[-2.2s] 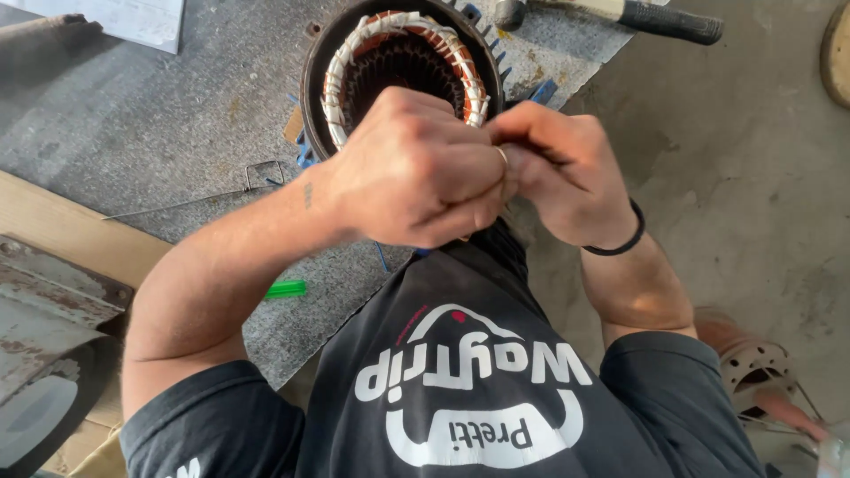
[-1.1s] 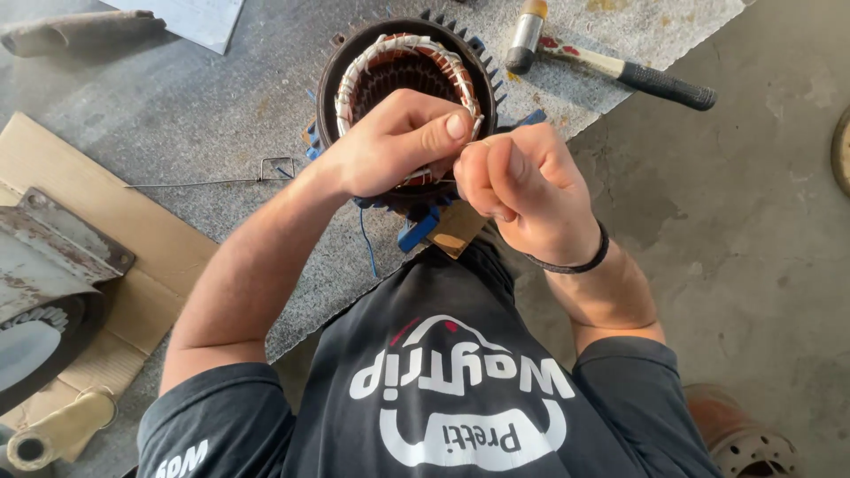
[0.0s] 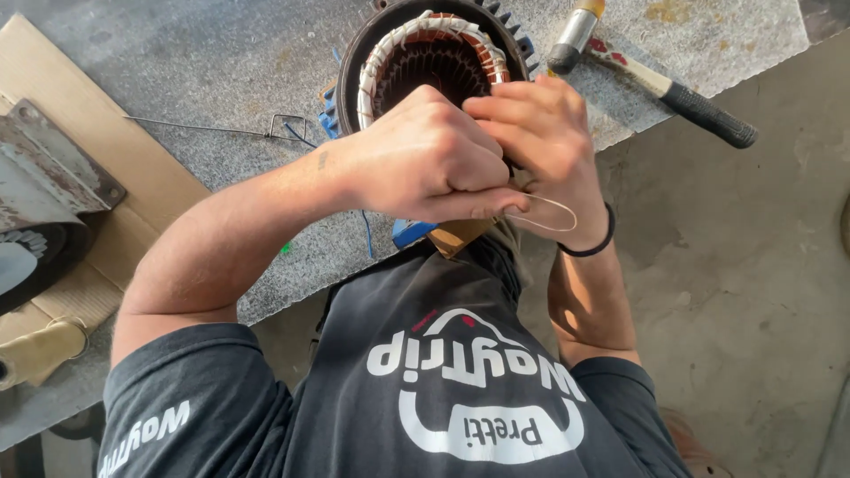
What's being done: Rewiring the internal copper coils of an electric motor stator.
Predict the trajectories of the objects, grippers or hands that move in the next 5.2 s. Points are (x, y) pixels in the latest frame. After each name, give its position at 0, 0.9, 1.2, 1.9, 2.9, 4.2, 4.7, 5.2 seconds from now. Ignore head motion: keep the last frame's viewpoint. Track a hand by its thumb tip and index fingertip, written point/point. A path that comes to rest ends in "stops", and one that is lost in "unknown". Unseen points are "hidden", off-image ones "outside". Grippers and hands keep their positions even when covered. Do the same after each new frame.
beige lacing cord: (558, 215) (479, 261) (468, 260) (478, 227) (489, 244) (490, 264) (532, 247) (534, 241)
left hand: (516, 204)/(454, 187) (466, 164)/(466, 148) (469, 167)/(459, 152) (472, 171)/(465, 157) (459, 165)/(462, 152) (459, 174)/(470, 171) (479, 185)/(487, 169) (479, 173)/(479, 157)
right hand: (491, 155)/(491, 126) (445, 223)/(456, 218) (452, 237)/(461, 232) (488, 127)/(484, 111) (478, 198)/(479, 176) (488, 194)/(485, 178) (495, 194)/(499, 180) (498, 183)/(504, 172)

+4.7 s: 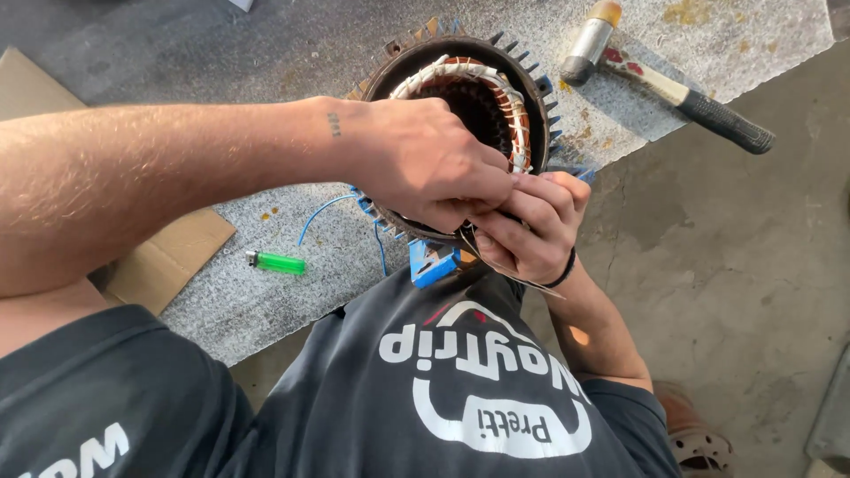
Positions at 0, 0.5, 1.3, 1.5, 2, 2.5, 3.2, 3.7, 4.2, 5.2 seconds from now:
beige lacing cord: (511, 275) (513, 268) (453, 225) (457, 225) (453, 215) (450, 196) (453, 198) (471, 280) (476, 266) (484, 244)
left hand: (455, 216)/(462, 200) (454, 205)/(453, 189) (440, 195)/(463, 184) (432, 207)/(459, 200) (467, 191)/(485, 178) (445, 182)/(492, 144) (486, 173)/(473, 176) (488, 306)/(446, 249) (476, 273)/(458, 266) (482, 218)/(486, 184)
right hand: (474, 223)/(476, 209) (476, 212)/(479, 202) (478, 208)/(477, 193) (480, 207)/(477, 193) (476, 208)/(477, 193) (475, 208)/(473, 195) (481, 205)/(474, 195) (479, 206)/(478, 194) (463, 203)/(464, 201) (560, 228)/(554, 242)

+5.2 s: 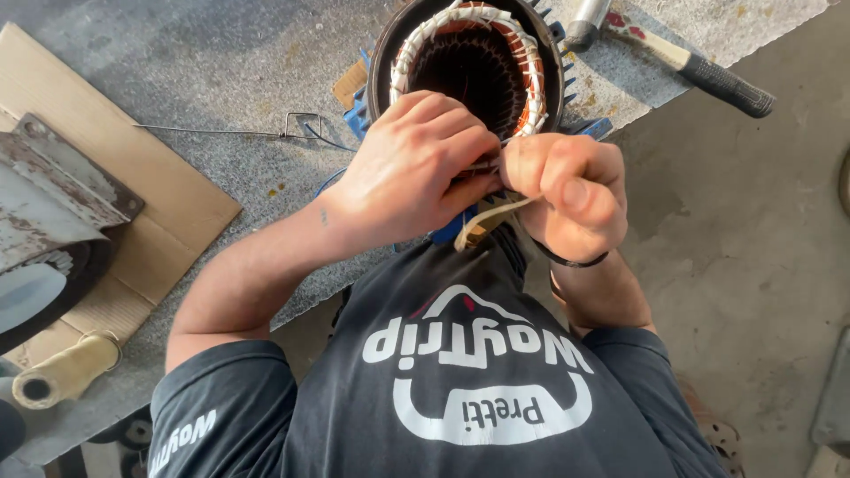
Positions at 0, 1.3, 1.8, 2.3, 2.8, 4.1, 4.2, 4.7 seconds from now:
beige lacing cord: (489, 218) (494, 239) (464, 290) (548, 248) (533, 252) (529, 246) (525, 246) (523, 242)
left hand: (487, 193)/(491, 156) (506, 185)/(508, 165) (498, 220)/(491, 193) (486, 197)/(490, 187) (487, 208)/(502, 193) (473, 170)/(468, 161) (460, 170)/(469, 159) (451, 163)/(475, 160)
right hand: (569, 198)/(562, 215) (522, 190)/(575, 199) (497, 258)/(546, 262) (559, 250)/(556, 212) (477, 181)/(498, 164) (494, 180)/(509, 176) (495, 179)/(512, 173) (495, 172)/(510, 167)

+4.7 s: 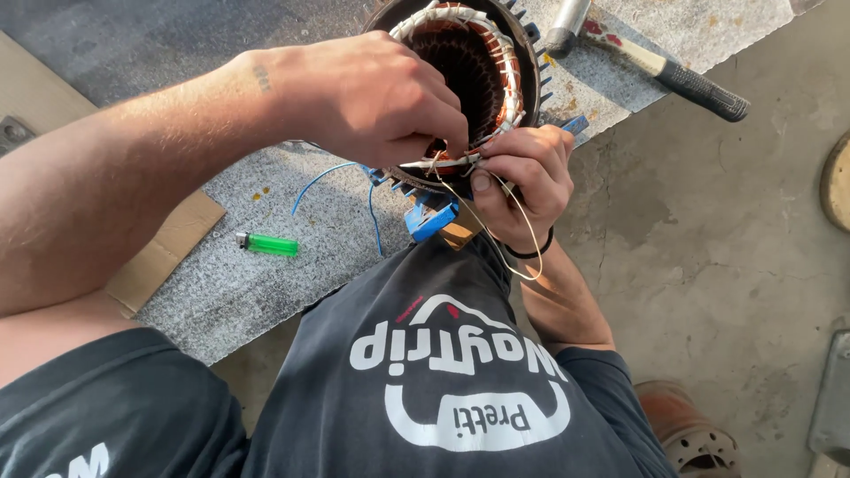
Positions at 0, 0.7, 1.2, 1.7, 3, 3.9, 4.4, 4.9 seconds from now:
beige lacing cord: (502, 239) (496, 235) (473, 231) (472, 225) (450, 197) (458, 177) (458, 170) (446, 207)
left hand: (427, 158)/(451, 155) (436, 154)/(435, 146) (409, 170)/(396, 153) (427, 134)/(432, 133) (472, 146)/(462, 125) (459, 153)/(461, 121) (421, 212)/(430, 207) (446, 168)/(446, 142)
right hand: (472, 167)/(488, 161) (469, 167)/(482, 163) (464, 173)/(481, 165) (471, 171)/(486, 168) (471, 150)/(484, 147) (454, 167)/(468, 157) (453, 160)/(471, 154) (454, 154)/(470, 150)

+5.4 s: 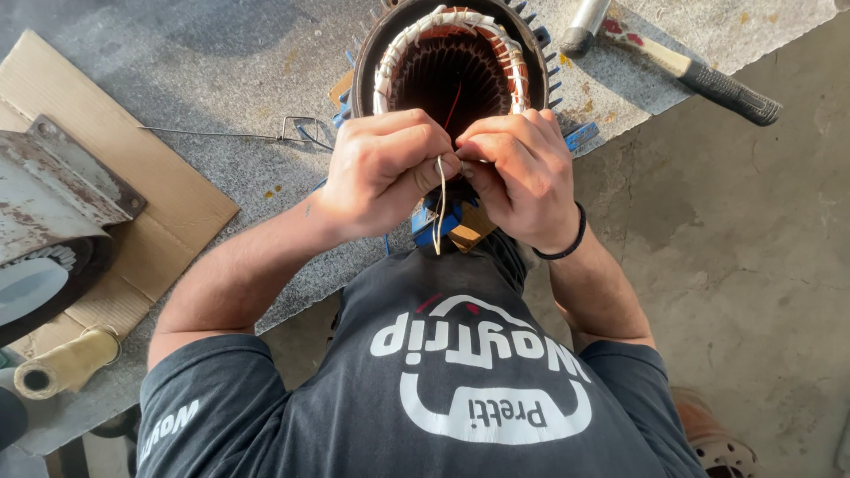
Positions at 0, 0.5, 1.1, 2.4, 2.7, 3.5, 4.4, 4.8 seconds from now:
beige lacing cord: (441, 206) (468, 233) (470, 225) (507, 253) (501, 255) (539, 199) (440, 101) (408, 147)
motor stator with copper coils in finned housing: (450, 88) (450, 88) (450, 88) (450, 88) (450, 88) (540, 68) (505, 48) (505, 48)
left hand: (456, 171)/(446, 166) (485, 206)/(463, 194) (487, 205)/(440, 196) (530, 237)/(473, 215) (524, 251)/(469, 225) (542, 190)/(493, 169) (454, 122)/(491, 35) (503, 148)/(512, 122)
right hand: (457, 161)/(469, 150) (463, 176)/(469, 158) (468, 196)/(473, 178) (501, 185)/(499, 187) (499, 199)/(496, 194) (503, 147)/(510, 142) (551, 136)/(528, 155) (485, 137)/(502, 145)

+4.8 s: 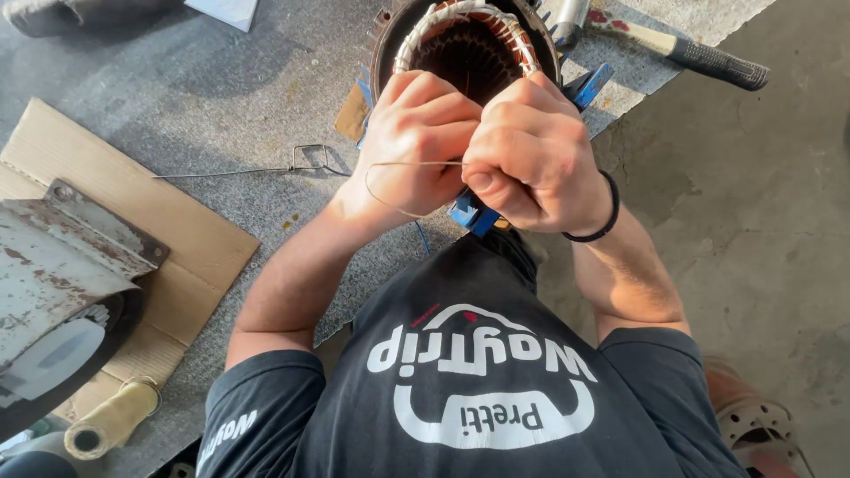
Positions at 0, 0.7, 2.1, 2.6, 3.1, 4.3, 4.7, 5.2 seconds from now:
beige lacing cord: (392, 183) (418, 220) (430, 42) (463, 63) (486, 114) (457, 128) (456, 131) (470, 137)
motor stator with copper coils in finned housing: (466, 82) (527, 80) (502, 84) (485, 77) (465, 80) stops
left hand: (485, 167)/(490, 142) (502, 170)/(502, 159) (483, 156)/(499, 149) (476, 161)/(499, 161) (495, 178)/(496, 173) (482, 162)/(499, 140) (479, 154)/(492, 137) (482, 159)/(485, 142)
right hand: (462, 167)/(481, 170) (477, 112)/(490, 108) unknown

